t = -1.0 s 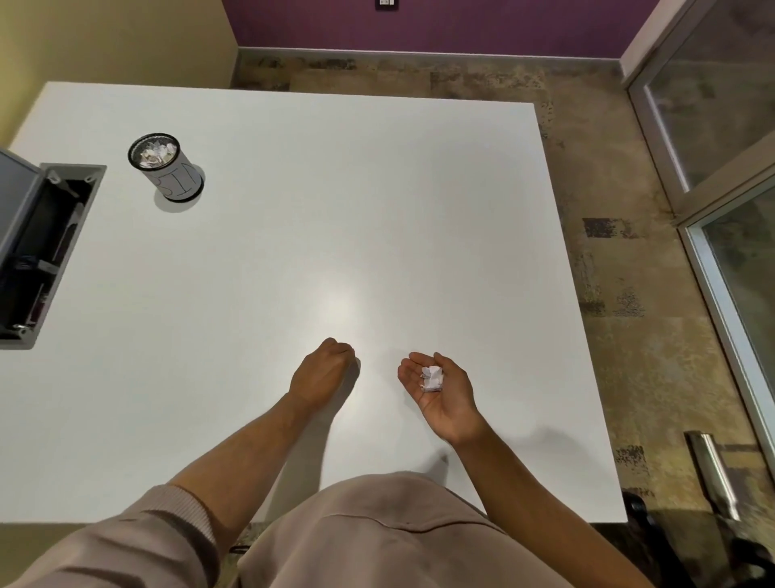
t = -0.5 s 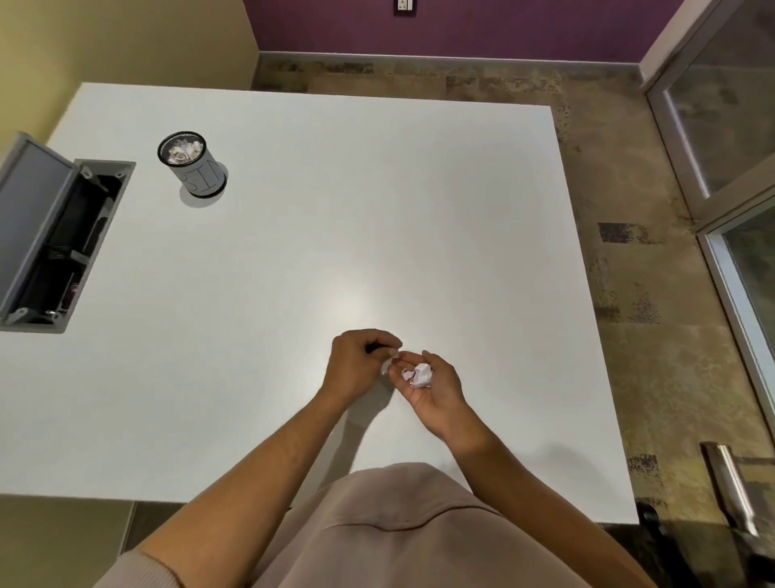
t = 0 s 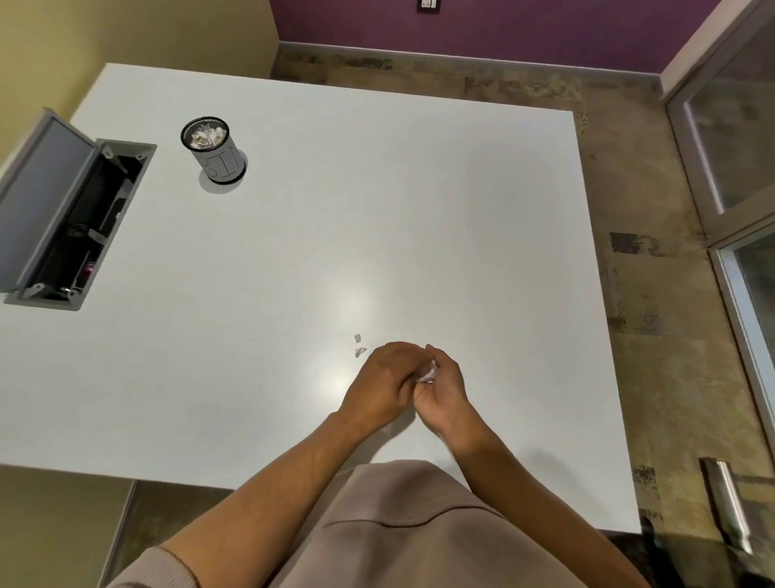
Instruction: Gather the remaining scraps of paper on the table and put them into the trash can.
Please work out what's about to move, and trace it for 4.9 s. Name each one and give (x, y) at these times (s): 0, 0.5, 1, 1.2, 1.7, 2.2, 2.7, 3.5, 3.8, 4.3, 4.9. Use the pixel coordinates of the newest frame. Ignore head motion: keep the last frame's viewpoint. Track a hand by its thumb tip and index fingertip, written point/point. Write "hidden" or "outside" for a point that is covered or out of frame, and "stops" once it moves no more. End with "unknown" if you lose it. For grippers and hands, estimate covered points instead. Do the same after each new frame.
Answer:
bunch of crumpled white paper scraps: (427, 373) (438, 376) (441, 379) (441, 381) (436, 382) (445, 382) (447, 384) (408, 378) (371, 358) (311, 316) (257, 219)
left hand: (409, 371)/(429, 364) (363, 347)/(362, 356) (357, 354)/(358, 360) (359, 357)/(366, 363) (425, 367)/(437, 364) (364, 355)/(366, 352) (362, 362)/(365, 372) (361, 355)/(368, 363) (357, 358)/(363, 358) (253, 284)/(263, 267) (229, 257)/(229, 240)
right hand: (424, 348)/(412, 347) (437, 353)/(418, 355) (440, 356)/(420, 358) (440, 358)/(420, 361) (432, 360)/(424, 358) (441, 360)/(424, 362) (445, 361)/(426, 363) (406, 357)/(390, 361) (364, 338)/(355, 340) (314, 296)/(292, 296) (265, 200)/(244, 196)

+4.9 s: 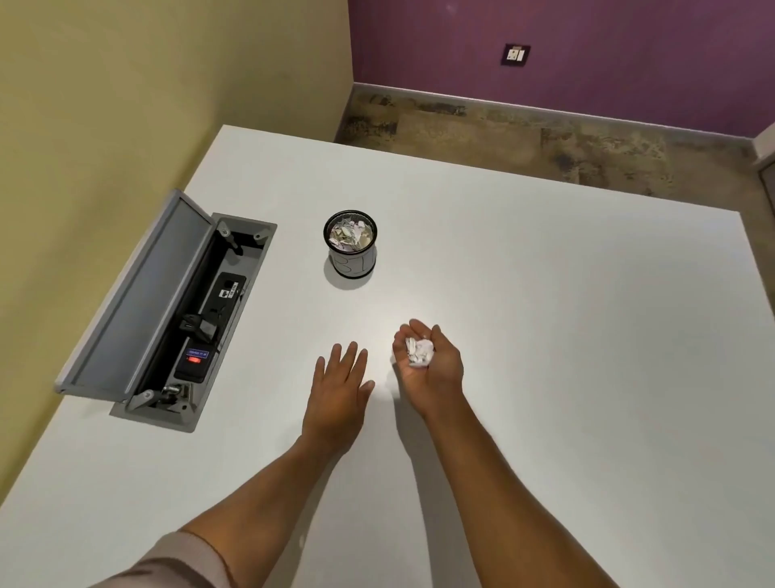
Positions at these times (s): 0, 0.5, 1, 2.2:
bunch of crumpled white paper scraps: (419, 352) (387, 261) hidden hidden
right hand: (427, 326)/(408, 324) (400, 238)/(380, 239) (355, 189)/(340, 207) (362, 236)/(348, 236)

